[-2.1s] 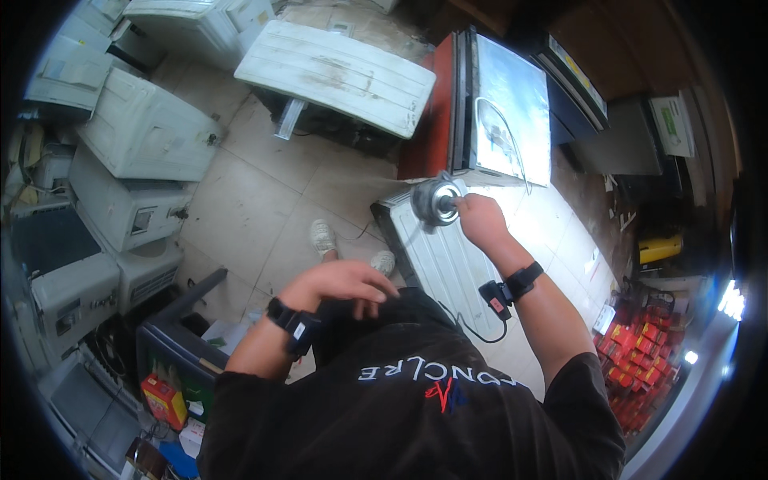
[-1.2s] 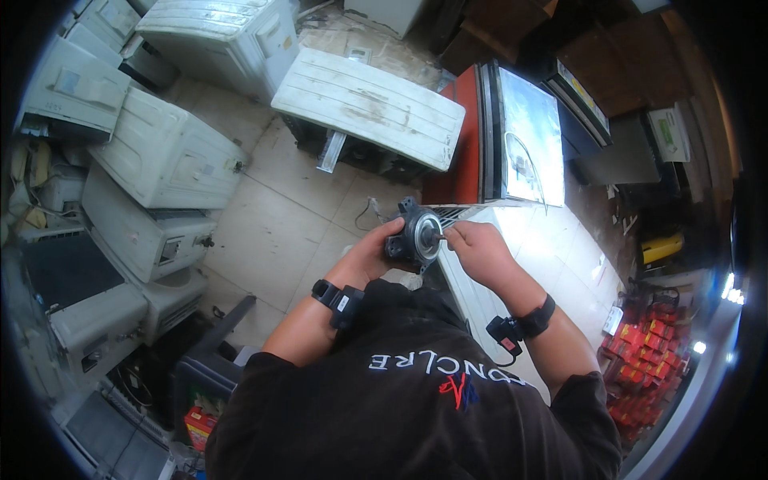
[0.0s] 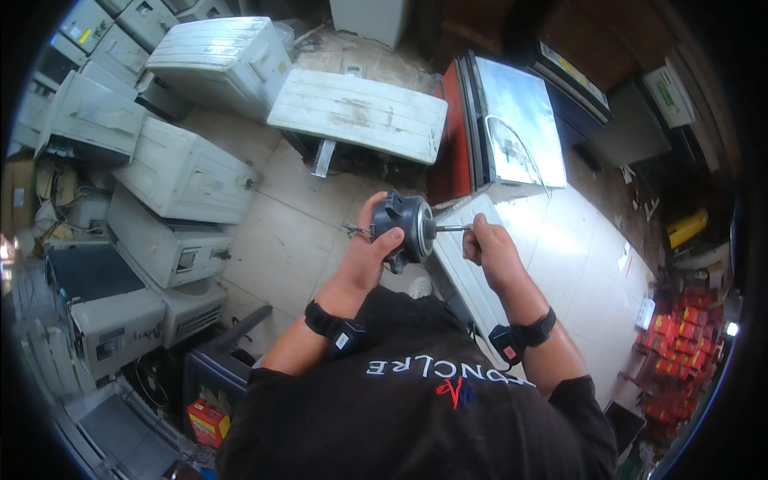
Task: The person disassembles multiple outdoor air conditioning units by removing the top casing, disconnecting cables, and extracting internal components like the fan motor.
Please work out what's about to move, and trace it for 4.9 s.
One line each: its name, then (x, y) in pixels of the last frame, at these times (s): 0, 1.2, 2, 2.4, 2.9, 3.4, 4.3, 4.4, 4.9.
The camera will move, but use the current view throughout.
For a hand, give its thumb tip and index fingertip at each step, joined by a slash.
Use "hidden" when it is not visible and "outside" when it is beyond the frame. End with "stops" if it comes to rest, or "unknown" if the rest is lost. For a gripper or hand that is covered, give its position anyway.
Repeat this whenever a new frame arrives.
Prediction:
round fan motor with shaft and cable: (403, 229) (491, 254) (318, 167) (262, 107) (234, 104) (204, 113) (128, 126) (125, 123) (136, 118)
left hand: (398, 232)/(388, 196) (499, 258)/(483, 224) (298, 160)/(308, 138) (222, 103)/(260, 90) (216, 90)/(243, 89) (184, 94)/(207, 97) (105, 137)/(122, 116) (106, 132)/(121, 117) (150, 118)/(135, 122)
right hand: (477, 212)/(466, 250) (521, 240)/(528, 266) (396, 182)/(384, 151) (269, 124)/(258, 107) (264, 110)/(247, 100) (220, 55)/(220, 54) (164, 118)/(163, 121) (163, 123)/(164, 123) (150, 107)/(148, 109)

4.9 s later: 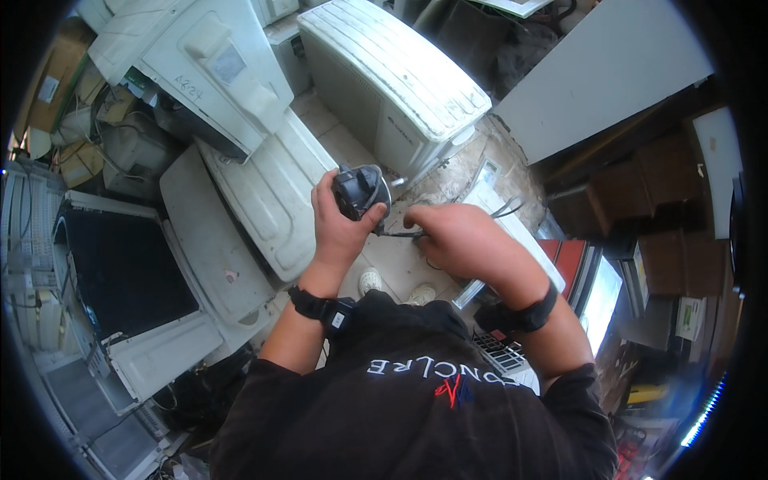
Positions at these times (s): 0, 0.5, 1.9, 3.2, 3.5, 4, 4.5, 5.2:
round fan motor with shaft and cable: (361, 192) (397, 246) (328, 228) (380, 308) (396, 296) (370, 237) (314, 224) (333, 199)
left hand: (381, 206)/(333, 172) (398, 267)/(391, 215) (299, 215)/(332, 214) (380, 276)/(421, 285) (412, 261)/(441, 279) (336, 205)/(377, 207) (282, 208)/(323, 202) (292, 191)/(337, 181)
right hand: (431, 238)/(415, 225) (430, 223)/(420, 216) (447, 236)/(438, 230) (436, 216)/(428, 211) (440, 214)/(434, 208) (445, 247)/(440, 243) (456, 253)/(449, 245) (442, 264)/(433, 250)

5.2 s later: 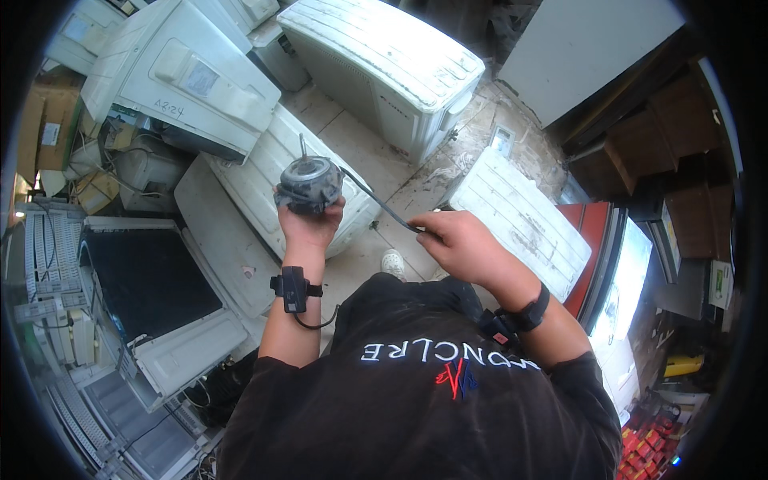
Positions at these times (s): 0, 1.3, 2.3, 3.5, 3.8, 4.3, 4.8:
round fan motor with shaft and cable: (310, 185) (374, 230) (380, 253) (363, 269) (382, 272) (397, 268) (393, 262)
left hand: (277, 183)/(319, 168) (382, 225)/(361, 208) (361, 259)/(382, 224) (332, 276)/(357, 251) (368, 278)/(362, 253) (369, 273)/(393, 244) (366, 262)/(384, 239)
right hand: (425, 237)/(414, 223) (397, 222)/(393, 215) (395, 225)/(389, 222) (404, 260)/(395, 255) (408, 259)/(407, 251) (434, 222)/(434, 224) (428, 250)/(421, 243)

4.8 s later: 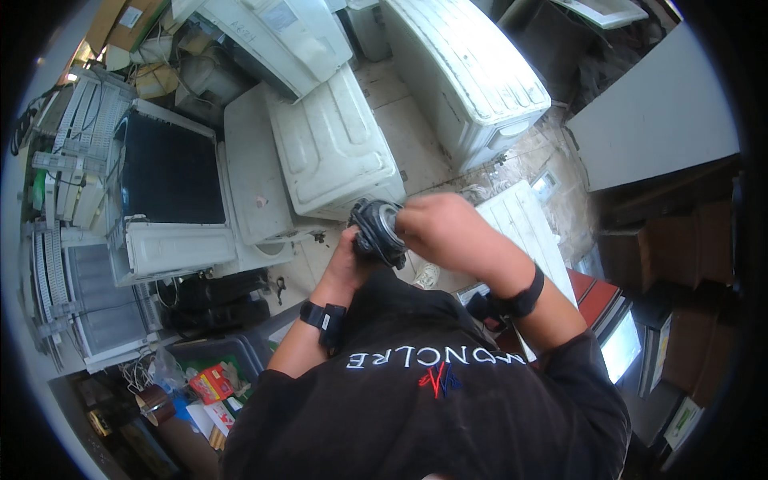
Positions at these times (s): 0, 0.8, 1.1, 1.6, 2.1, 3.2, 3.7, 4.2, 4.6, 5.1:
round fan motor with shaft and cable: (378, 233) (283, 195) (271, 200) (270, 231) (273, 239) (216, 332) (188, 307) (192, 300) hidden hidden
left hand: (356, 223)/(384, 213) (264, 196)/(284, 188) (257, 194)/(264, 197) (260, 222)/(268, 230) (263, 235)/(274, 239) (203, 340)/(217, 328) (180, 312)/(189, 304) (189, 303)/(194, 304) (210, 302)/(212, 301) (244, 291)/(238, 279)
right hand: (412, 233)/(407, 224) (298, 176)/(307, 196) (281, 190)/(296, 201) (345, 181)/(350, 188) (359, 182)/(362, 192) (356, 210)/(360, 214) (361, 236)/(364, 237) (368, 267)/(371, 262) (247, 242)/(250, 237) (329, 250)/(331, 249)

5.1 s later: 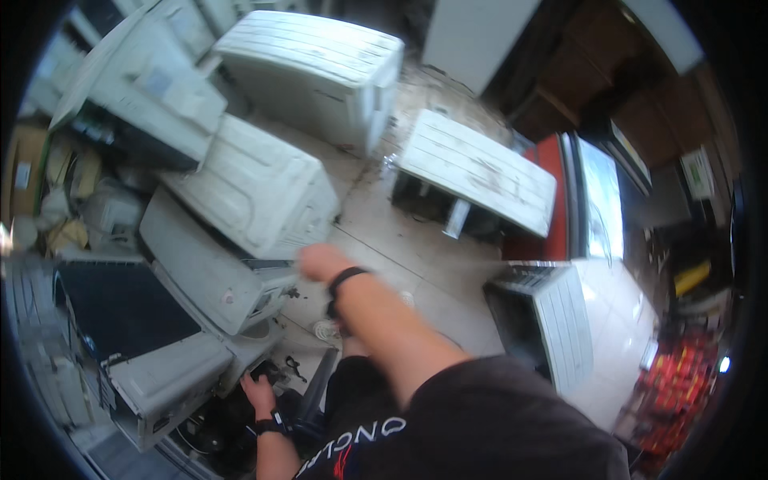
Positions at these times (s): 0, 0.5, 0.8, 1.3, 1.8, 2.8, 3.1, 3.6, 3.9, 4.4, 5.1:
white ribbed air conditioner top cover: (478, 172) (478, 172) (478, 172) (478, 172) (478, 172) (499, 154) (510, 137) (521, 132) (530, 125) (545, 134) (614, 154)
left hand: (264, 375)/(250, 370) (319, 290)/(313, 288) (412, 242)/(407, 241) (448, 231)/(441, 235) (445, 227)/(438, 229) (441, 153)/(444, 158) (436, 198)/(436, 203) (438, 246)/(434, 252) (436, 226)/(437, 229) (435, 237)/(433, 245) (420, 207)/(410, 211)
right hand: (314, 268)/(315, 268) (562, 380)/(558, 382) (502, 363)/(496, 361) (522, 302)/(517, 301) (519, 285)/(515, 290) (548, 197)/(539, 200) (551, 149)/(541, 153) (563, 133)/(555, 139) (579, 131)/(565, 139) (589, 145)/(575, 152) (675, 168)/(668, 167)

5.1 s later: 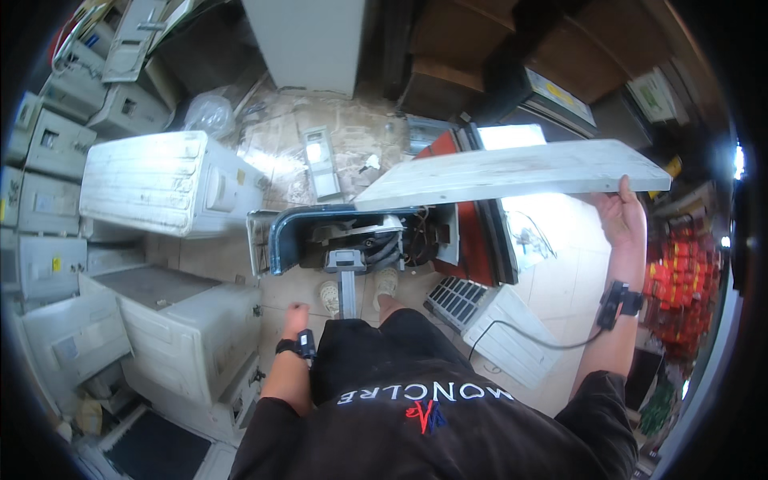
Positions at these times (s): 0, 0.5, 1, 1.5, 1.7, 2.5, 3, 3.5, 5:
white ribbed air conditioner top cover: (516, 172) (539, 231) (528, 222) (525, 212) stops
white plastic valve cover with handwriting: (370, 229) (370, 229) (370, 229) (370, 229) (372, 237) (358, 257) (347, 267) (336, 254) hidden
gray metal motor mounting bracket: (347, 280) (347, 280) (347, 280) (347, 280) (347, 280) (354, 288) (351, 259) (351, 242) (356, 292)
left hand: (305, 304)/(301, 305) (266, 329)/(264, 329) (319, 312)/(313, 307) (316, 302)/(313, 306) (314, 285)/(312, 289) (350, 301)/(350, 304) (349, 296)/(347, 297) (352, 274)/(351, 273) (355, 310)/(353, 319)
right hand: (625, 179)/(611, 173) (534, 304)/(529, 294) (510, 276)/(500, 270) (426, 244)/(425, 247) (400, 228)/(405, 230) (388, 268)/(406, 264) (379, 295)/(404, 269) (352, 268)/(368, 235) (347, 242)/(347, 232)

